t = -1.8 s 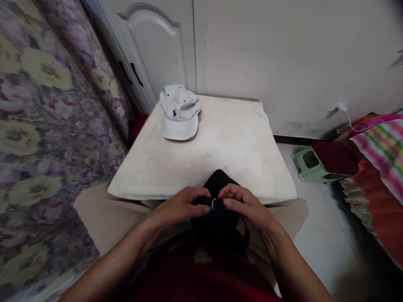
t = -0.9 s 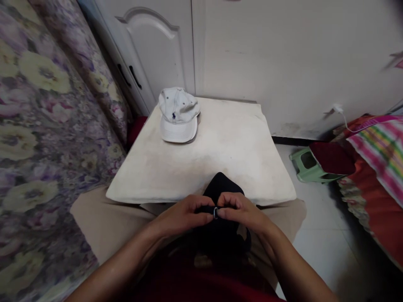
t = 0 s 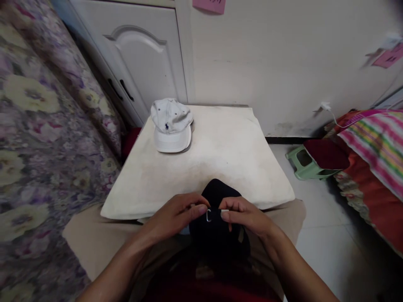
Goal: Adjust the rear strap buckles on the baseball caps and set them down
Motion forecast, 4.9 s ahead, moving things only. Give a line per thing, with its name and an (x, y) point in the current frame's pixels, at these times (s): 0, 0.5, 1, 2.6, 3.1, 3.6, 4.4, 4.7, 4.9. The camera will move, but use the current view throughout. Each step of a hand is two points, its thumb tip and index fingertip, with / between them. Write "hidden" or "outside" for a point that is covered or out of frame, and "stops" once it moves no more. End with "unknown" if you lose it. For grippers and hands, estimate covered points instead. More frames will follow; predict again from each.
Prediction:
navy baseball cap: (219, 223) (221, 223) (226, 221) (224, 211) (220, 200) (220, 188) (210, 169) (217, 167) (217, 167)
left hand: (209, 210)/(211, 214) (215, 214)/(203, 223) (214, 211)/(208, 219) (202, 169)/(203, 182) (196, 171)/(197, 172) (194, 172)/(198, 171) (183, 147)/(200, 140) (194, 158)/(201, 153) (197, 158)/(201, 154)
right hand: (219, 215)/(221, 219) (221, 215)/(224, 220) (236, 222)/(232, 217) unknown

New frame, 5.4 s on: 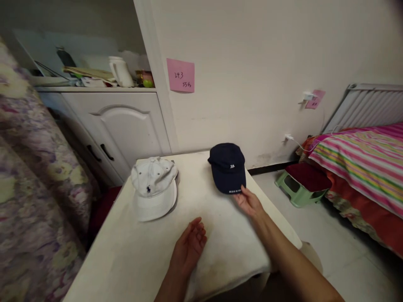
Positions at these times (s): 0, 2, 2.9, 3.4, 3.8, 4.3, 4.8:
left hand: (195, 226)/(198, 220) (197, 225)/(200, 222) (156, 235)/(152, 233) (152, 233)/(148, 229) (152, 232)/(147, 228) (151, 231)/(145, 228) (146, 226)/(142, 225)

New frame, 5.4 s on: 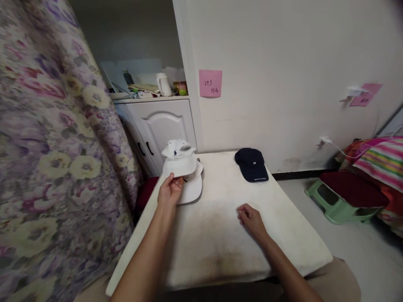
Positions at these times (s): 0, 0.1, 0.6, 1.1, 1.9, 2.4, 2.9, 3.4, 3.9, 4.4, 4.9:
pale blue baseball cap: (179, 157) (180, 154) (245, 216) (247, 226) (240, 244) outside outside outside outside outside outside
left hand: (174, 174)/(172, 170) (177, 172)/(174, 168) (234, 252)/(236, 241) (225, 256)/(230, 241) (199, 235)/(205, 221) (186, 280)/(197, 266) outside/(214, 296) outside outside outside outside
right hand: (240, 212)/(239, 214) (239, 212)/(239, 214) (269, 203)/(256, 205) (271, 212)/(265, 201) (281, 240)/(270, 222) (296, 288)/(272, 261) outside outside outside/(259, 300) outside outside

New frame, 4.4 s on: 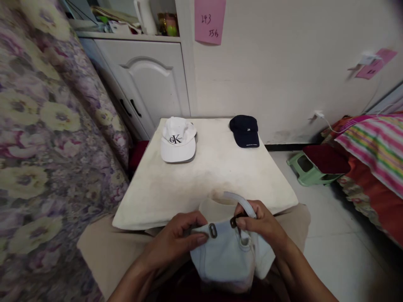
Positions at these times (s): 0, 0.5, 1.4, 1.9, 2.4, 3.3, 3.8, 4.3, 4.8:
pale blue baseball cap: (229, 248) (229, 256) (226, 250) (225, 253) (226, 255) (213, 253) (219, 252) stops
left hand: (209, 237)/(207, 237) (226, 235)/(223, 232) (215, 218)/(215, 224) (218, 218)/(215, 226) (216, 224)/(218, 228) (195, 210)/(198, 217) (203, 217)/(204, 225) (207, 219)/(210, 228) (209, 220)/(211, 228)
right hand: (234, 225)/(237, 225) (225, 225)/(227, 225) (241, 196)/(241, 197) (216, 222)/(219, 213) (215, 221)/(221, 216) (232, 195)/(225, 211) (215, 207)/(215, 215) (214, 218)/(219, 223) (213, 220)/(221, 226)

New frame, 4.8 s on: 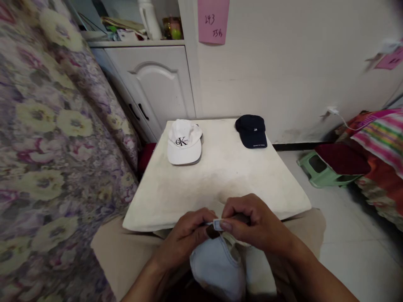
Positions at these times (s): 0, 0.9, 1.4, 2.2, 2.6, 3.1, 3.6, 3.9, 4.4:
left hand: (216, 227)/(218, 235) (218, 225)/(221, 234) (222, 227)/(223, 236) (227, 229)/(226, 239) (227, 226)/(225, 237) (227, 223)/(221, 236) (226, 227)/(222, 232) (226, 228)/(223, 233) (226, 226)/(224, 236)
right hand: (219, 227)/(228, 234) (226, 227)/(234, 232) (232, 234)/(237, 236) (232, 232)/(239, 232) (231, 227)/(236, 230) (229, 224)/(235, 227) (227, 223)/(234, 229) (226, 225)/(233, 229) (233, 223)/(233, 218)

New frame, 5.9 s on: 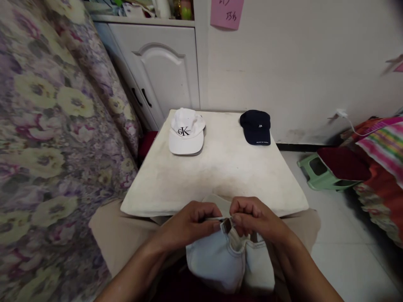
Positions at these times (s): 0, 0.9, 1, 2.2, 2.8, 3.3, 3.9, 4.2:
left hand: (225, 225)/(221, 231) (227, 224)/(217, 233) (228, 224)/(218, 233) (223, 227)/(216, 233) (225, 221)/(211, 236) (221, 216)/(225, 236) (230, 226)/(223, 231) (231, 224)/(224, 233)
right hand: (231, 219)/(235, 223) (236, 221)/(238, 228) (232, 225)/(235, 229) (234, 226)/(236, 230) (223, 236)/(227, 231) (227, 232)/(231, 230) (238, 224)/(240, 228) (235, 226)/(238, 228)

